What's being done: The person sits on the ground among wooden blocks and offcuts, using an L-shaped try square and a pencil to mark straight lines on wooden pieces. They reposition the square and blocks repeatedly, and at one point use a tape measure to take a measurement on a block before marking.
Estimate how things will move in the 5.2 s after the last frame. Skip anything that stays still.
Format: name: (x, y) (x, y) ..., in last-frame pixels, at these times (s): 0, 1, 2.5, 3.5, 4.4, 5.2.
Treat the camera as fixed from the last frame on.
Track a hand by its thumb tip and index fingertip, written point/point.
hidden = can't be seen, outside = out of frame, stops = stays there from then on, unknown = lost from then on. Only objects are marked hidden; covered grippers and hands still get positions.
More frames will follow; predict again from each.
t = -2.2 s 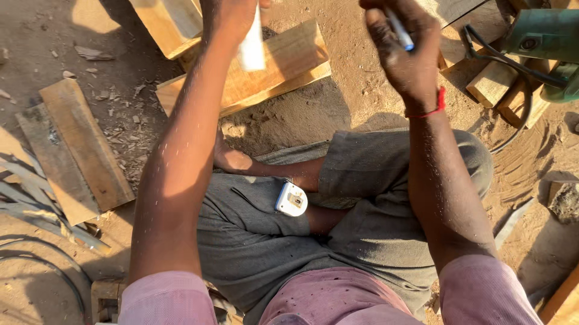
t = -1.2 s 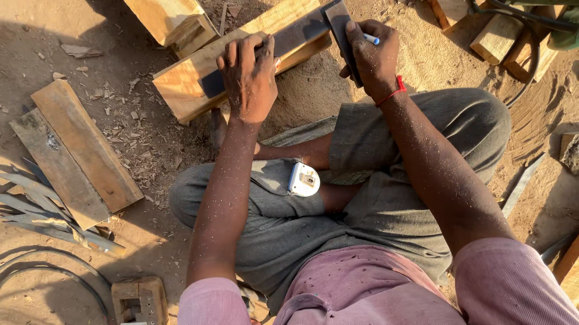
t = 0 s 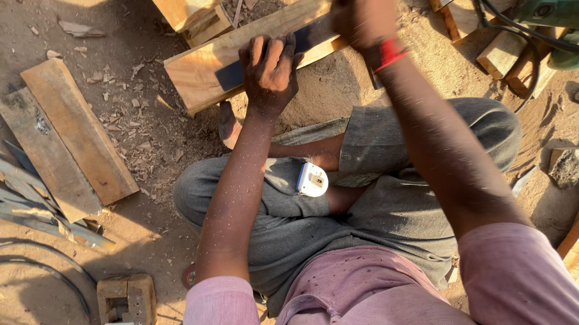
L-shaped metal try square: (312, 34) (317, 21) (305, 14) (317, 10) (341, 33) (334, 21)
blue and white pen: (349, 18) (390, 39) (354, 2) outside (387, 55) outside
left hand: (296, 53)/(290, 38) (273, 28)/(270, 10) (275, 19)/(274, 14) (278, 16)/(267, 8) (341, 32)/outside (345, 35)/outside

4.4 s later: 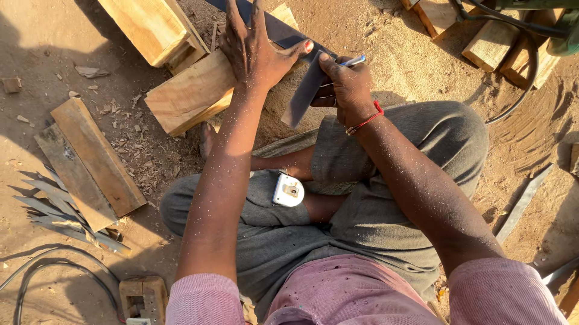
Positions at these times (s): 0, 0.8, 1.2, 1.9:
L-shaped metal try square: (303, 47) (297, 35) stops
blue and white pen: (351, 62) (314, 3) (310, 3) (317, 10)
left hand: (308, 44)/outside (312, 46)/outside (313, 44)/outside (313, 45)/(261, 4)
right hand: (324, 56)/(320, 67) (298, 9)/(298, 3) (295, 10)/(297, 8) (299, 16)/(303, 9)

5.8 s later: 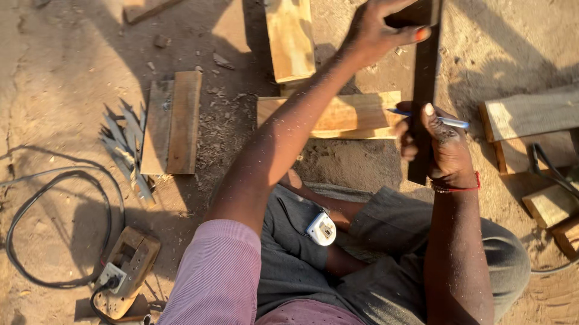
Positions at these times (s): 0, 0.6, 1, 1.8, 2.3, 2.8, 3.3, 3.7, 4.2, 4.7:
L-shaped metal try square: (426, 59) (475, 72) (464, 79) (415, 126) stops
blue and white pen: (432, 118) (476, 122) (476, 122) (459, 132) (464, 126) (467, 126) (468, 121) (448, 123) (429, 124) (441, 124)
orange-toned wooden block: (329, 113) (342, 103) (321, 92) (288, 74) stops
brown plank with pale weathered face: (185, 122) (185, 122) (185, 122) (185, 122) (184, 120) (169, 133) (243, 100) (333, 117) (331, 116) (326, 122)
left hand: (428, 41)/outside (334, 129)/(351, 82) unknown
right hand: (422, 106)/(405, 109) (454, 120)/(456, 115) (457, 123)/(462, 117) (442, 140)/(460, 138) (449, 129)/(456, 127) (446, 126)/(461, 116) (450, 123)/(452, 114) (429, 119)/(436, 107) (416, 121)/(415, 108) (427, 121)/(427, 110)

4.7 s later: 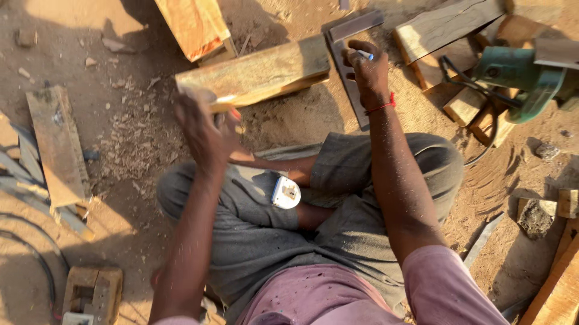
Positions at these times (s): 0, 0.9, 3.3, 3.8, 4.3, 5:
blue and white pen: (364, 54) (311, 86) hidden hidden hidden hidden
white and blue tape measure: (286, 192) (276, 104) (230, 86) (230, 85) (238, 105) (292, 192)
left hand: (228, 119)/(202, 101) (293, 108)/(283, 81) (239, 82)/(237, 76) (239, 82)/(238, 77) (243, 85)/(239, 85) (315, 189)/(299, 165)
right hand: (351, 55)/(349, 44) (290, 93)/(282, 85) (326, 90)/(328, 79) (322, 89)/(325, 78) (379, 60)/(390, 52) (343, 97)/(363, 89)

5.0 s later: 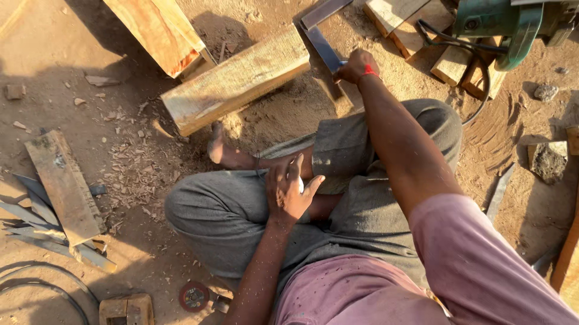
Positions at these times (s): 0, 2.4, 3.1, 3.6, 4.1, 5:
L-shaped metal try square: (320, 43) (288, 44) (287, 39) (259, 32) (297, 23) (243, 44)
blue and white pen: hidden (320, 46) (338, 33) (354, 22) (358, 61) (352, 73)
left hand: (320, 177)/(299, 157) (275, 50)/(260, 50) (278, 52)/(248, 37) outside/(233, 13) (138, 28)/(137, 5) (269, 83)/(259, 67)
right hand: (329, 82)/(347, 69) (302, 45)/(312, 44) (283, 43)/(291, 45) (322, 21)/(323, 10) (339, 44)/(336, 57) (335, 59)/(333, 71)

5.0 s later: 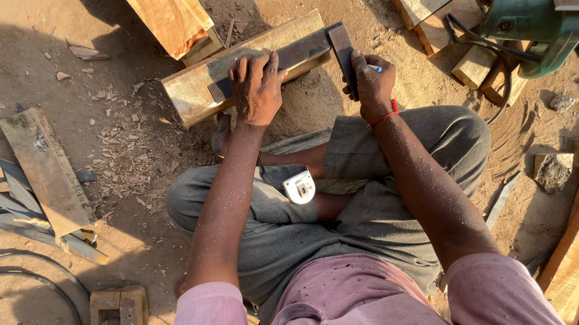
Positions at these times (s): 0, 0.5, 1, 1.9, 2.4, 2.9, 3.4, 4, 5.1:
L-shaped metal try square: (306, 48) (298, 52) (287, 56) (301, 42) (299, 33) (295, 33) (293, 29) (314, 48) (320, 51)
blue and white pen: (373, 68) (320, 22) (293, 24) (366, 52) (364, 45) (339, 27) (282, 53) (375, 56) (367, 77)
left hand: (283, 72)/(275, 53) (271, 69)/(273, 53) (284, 71)/(275, 54) (269, 49)/(265, 33) (269, 42)/(264, 34) (269, 38)/(264, 35) (265, 34)/(258, 37) (276, 40)/(263, 6) (323, 46)/outside
right hand: (357, 50)/(352, 63) (318, 16)/(321, 21) (303, 30)/(306, 29) (349, 42)/(348, 44) (348, 32)/(348, 34) (319, 29)/(319, 32) (293, 43)/(295, 36) (347, 53)/(344, 58) (345, 62)/(337, 71)

